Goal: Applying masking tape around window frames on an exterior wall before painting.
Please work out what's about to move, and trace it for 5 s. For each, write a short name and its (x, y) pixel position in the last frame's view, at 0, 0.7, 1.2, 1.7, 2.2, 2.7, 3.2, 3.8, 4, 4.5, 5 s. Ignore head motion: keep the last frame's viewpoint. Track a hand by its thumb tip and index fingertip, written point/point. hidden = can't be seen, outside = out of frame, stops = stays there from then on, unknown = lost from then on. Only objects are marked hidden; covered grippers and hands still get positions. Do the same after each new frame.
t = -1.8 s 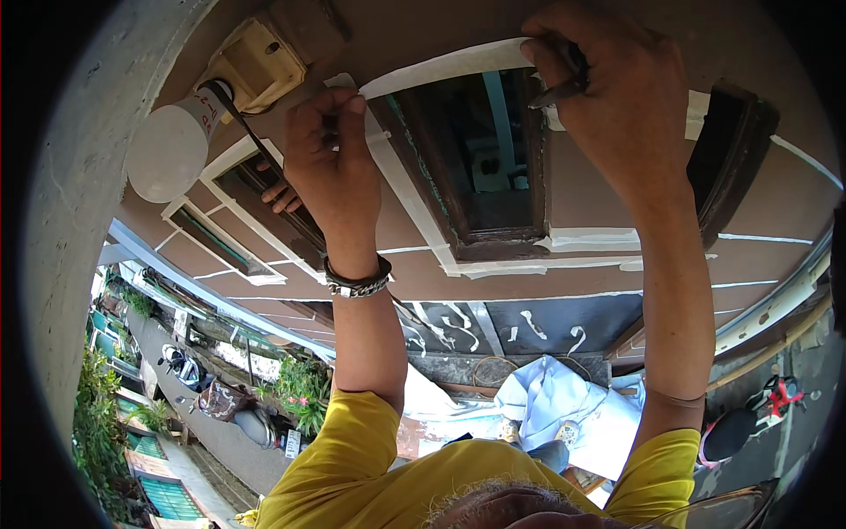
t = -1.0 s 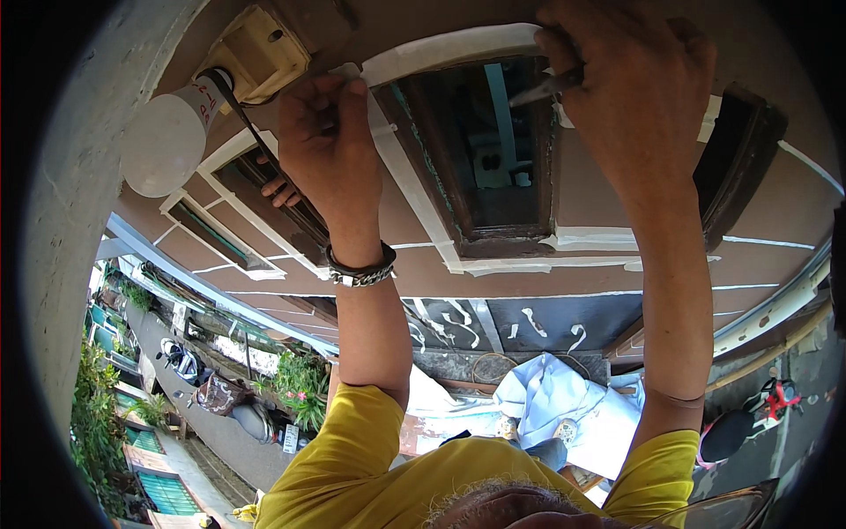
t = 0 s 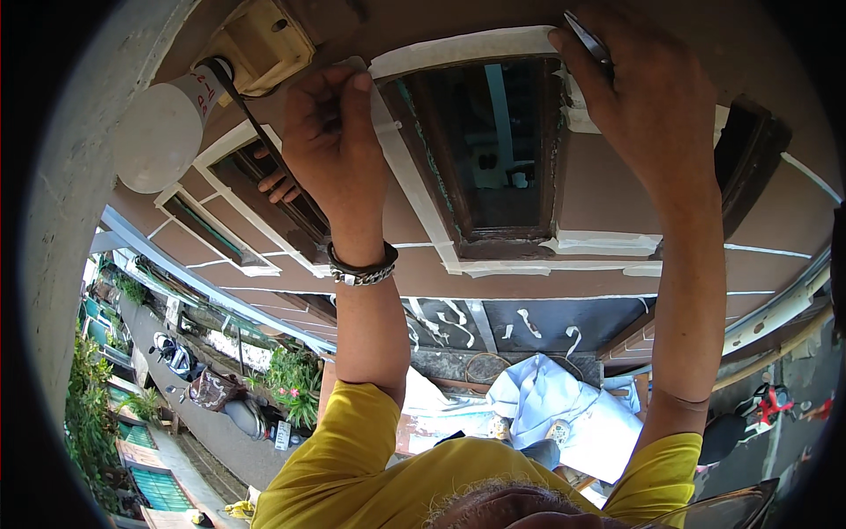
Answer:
metal scissors with black handles: (595, 46) (599, 30) (589, 27) (651, 296) (579, 332) (592, 334) (560, 324) (633, 354) (669, 296) (740, 153) (739, 141)
masking tape strip: (460, 45) (461, 45) (459, 45) (561, 294) (550, 335) (566, 318) (563, 314) (581, 308) stops
left hand: (363, 75)/(351, 75) (360, 73)/(347, 75) (360, 75)/(346, 69) (500, 309)/(508, 287) (529, 342)/(526, 340) (549, 317)/(546, 314) (550, 318)/(547, 310) (528, 332)/(534, 322) (517, 200)/(513, 178) (546, 92)/(527, 70) (542, 91)/(529, 68)
right hand: (564, 37)/(572, 28) (568, 28)/(573, 2) (561, 29)/(561, 8) (627, 285)/(634, 277) (570, 330)/(577, 330) (584, 325)/(584, 327) (552, 321)/(561, 311) (625, 336)/(620, 325) (685, 285)/(677, 264) (711, 121)/(711, 107) (709, 114)/(707, 91)

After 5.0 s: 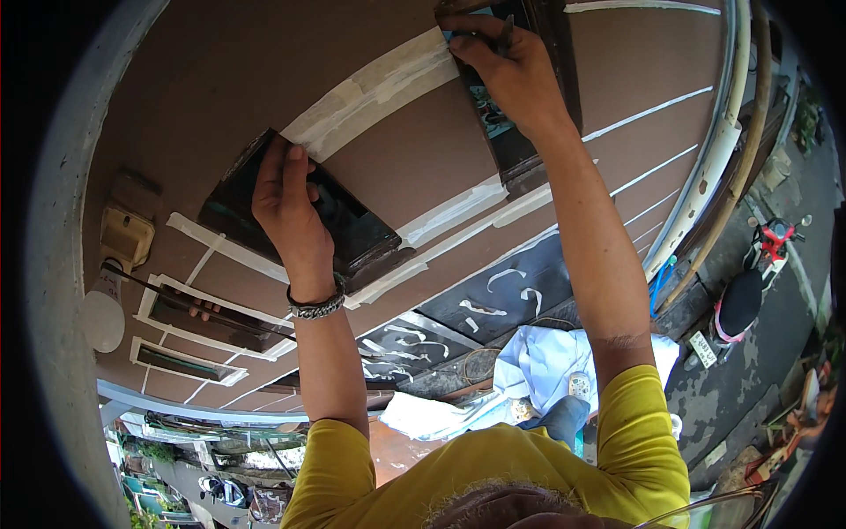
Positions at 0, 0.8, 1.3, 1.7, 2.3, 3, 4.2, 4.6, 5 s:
metal scissors with black handles: (506, 37) (507, 39) (520, 44) (527, 43) (508, 102) (484, 173) (485, 119) (474, 102) (486, 94)
masking tape strip: (379, 101) (379, 101) (379, 101) (379, 101) (383, 107) (382, 108) (369, 90) (372, 88) (378, 80)
left hand: (296, 146)/(289, 130) (295, 150)/(291, 138) (306, 157)/(307, 150) (304, 148)/(306, 146) (311, 162)/(300, 165) (304, 167)/(288, 157) (274, 159)/(264, 135) (269, 158)/(257, 130) (290, 142)/(271, 98)
right hand: (454, 41)/(444, 22) (464, 46)/(453, 40) (468, 51)/(456, 44) (473, 55)/(458, 45) (500, 100)/(484, 72) (450, 157)/(440, 135) (452, 110)/(458, 82) (444, 98)/(452, 73) (455, 81)/(461, 65)

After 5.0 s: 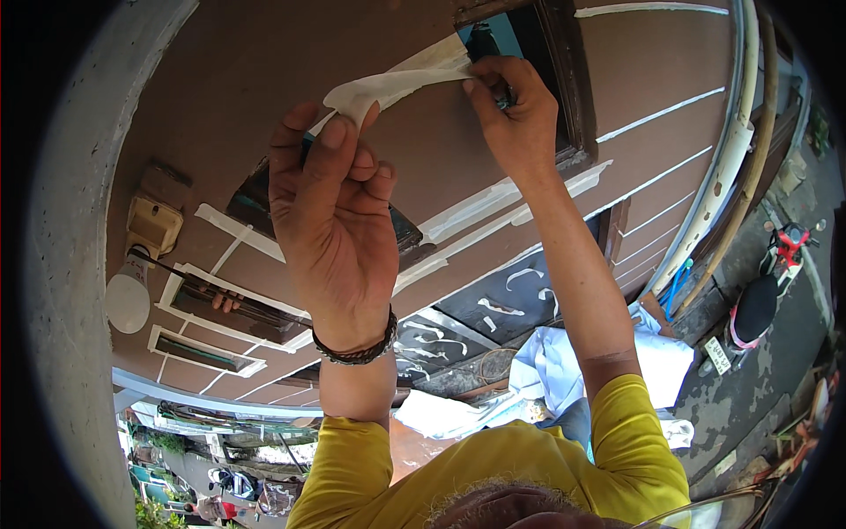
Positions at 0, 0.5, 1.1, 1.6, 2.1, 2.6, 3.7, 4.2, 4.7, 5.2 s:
metal scissors with black handles: (502, 97) (509, 88) (538, 140) (561, 192) (524, 176) (412, 100) (358, 66) (353, 66) (335, 73) hidden
masking tape strip: (400, 83) (402, 70) (438, 138) (434, 220) (401, 209) (272, 163) (258, 152) (258, 153) (253, 159) (226, 197)
left hand: (323, 138)/(304, 98) (325, 122)/(310, 79) (348, 213)/(319, 164) (362, 277)/(339, 256) (336, 265)/(313, 248) (223, 226)/(223, 228) (211, 212)/(206, 213) (211, 214)/(208, 214) (214, 205)/(206, 211) (208, 207)/(200, 213)
right hand: (473, 84)/(478, 69) (477, 76)/(476, 66) (530, 98)/(521, 72) (516, 169)/(512, 142) (493, 156)/(490, 143) (347, 114)/(351, 85) (328, 81)/(333, 63) (323, 86)/(327, 67) (299, 101)/(315, 73) (304, 94)/(309, 74)

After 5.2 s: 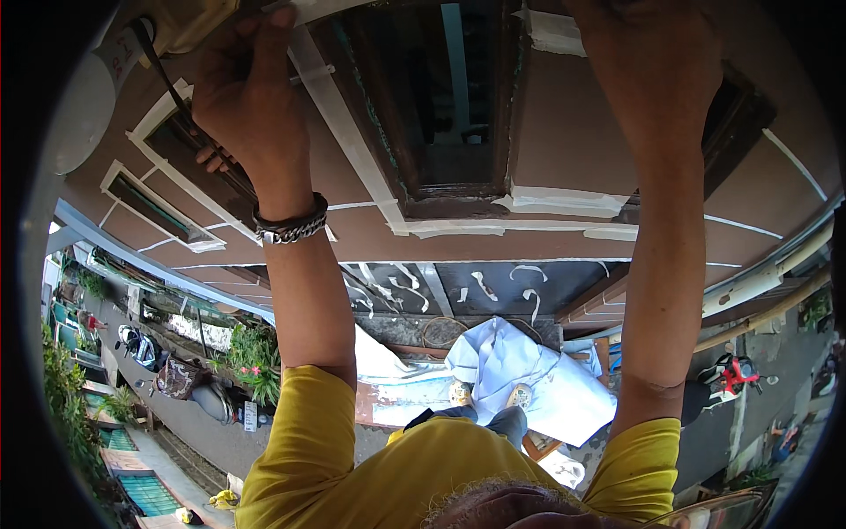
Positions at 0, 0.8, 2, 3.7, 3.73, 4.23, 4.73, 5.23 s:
masking tape strip: (337, 4) (338, 2) (332, 7) outside stops

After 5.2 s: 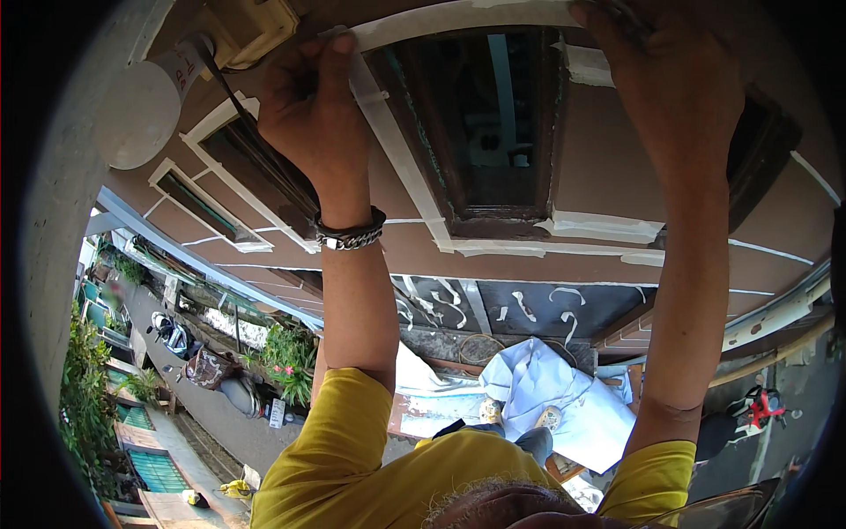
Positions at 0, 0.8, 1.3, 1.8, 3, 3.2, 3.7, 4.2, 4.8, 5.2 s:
metal scissors with black handles: (629, 19) (628, 23) (629, 19) (624, 20) (619, 23) (616, 21) (659, 212) (652, 311) (585, 419) (602, 451)
left hand: (346, 40)/(326, 42) (343, 40)/(326, 41) (345, 39)/(326, 41) (348, 39)/(325, 42) (475, 104)/(392, 32) (492, 104)/(411, 28) (561, 115)/(524, 18) (583, 130)/(568, 33) (429, 112)/(327, 62) (569, 122)/(503, 26)
right hand: (588, 7)/(616, 3) (590, 7)/(612, 3) (589, 8)/(613, 5) (591, 2)/outside (591, 6)/(619, 8) (588, 4)/(620, 10) (612, 16)/(642, 21) (631, 289)/(639, 286) (576, 415)/(580, 416) (595, 443)/(596, 446)

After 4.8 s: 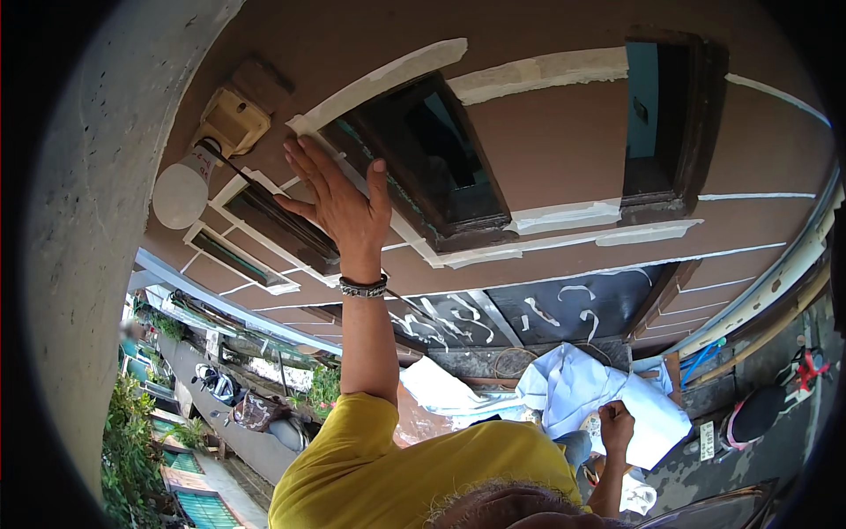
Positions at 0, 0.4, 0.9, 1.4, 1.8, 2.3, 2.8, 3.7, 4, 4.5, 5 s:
metal scissors with black handles: (612, 413) (639, 444) (622, 407) (674, 151) (662, 153) (680, 119) (678, 103) (674, 103) stops
left hand: (382, 161)/(302, 139) (488, 138)/(412, 80) (517, 115)/(432, 52) (450, 139)/(397, 113) (439, 118)/(412, 90) (416, 100)/(404, 87) (415, 114)/(409, 108) (423, 116)/(410, 109) (418, 117)/(412, 116) (431, 132)/(427, 131) (514, 190)/(514, 186)
right hand: (603, 410)/(608, 410) (631, 437)/(632, 440) (622, 398)/(621, 393) (634, 129)/(628, 104) (616, 130)/(628, 88) (635, 87)/(623, 76) (632, 68)/(620, 60) (639, 76)/(632, 62) (638, 74)/(634, 62) stops

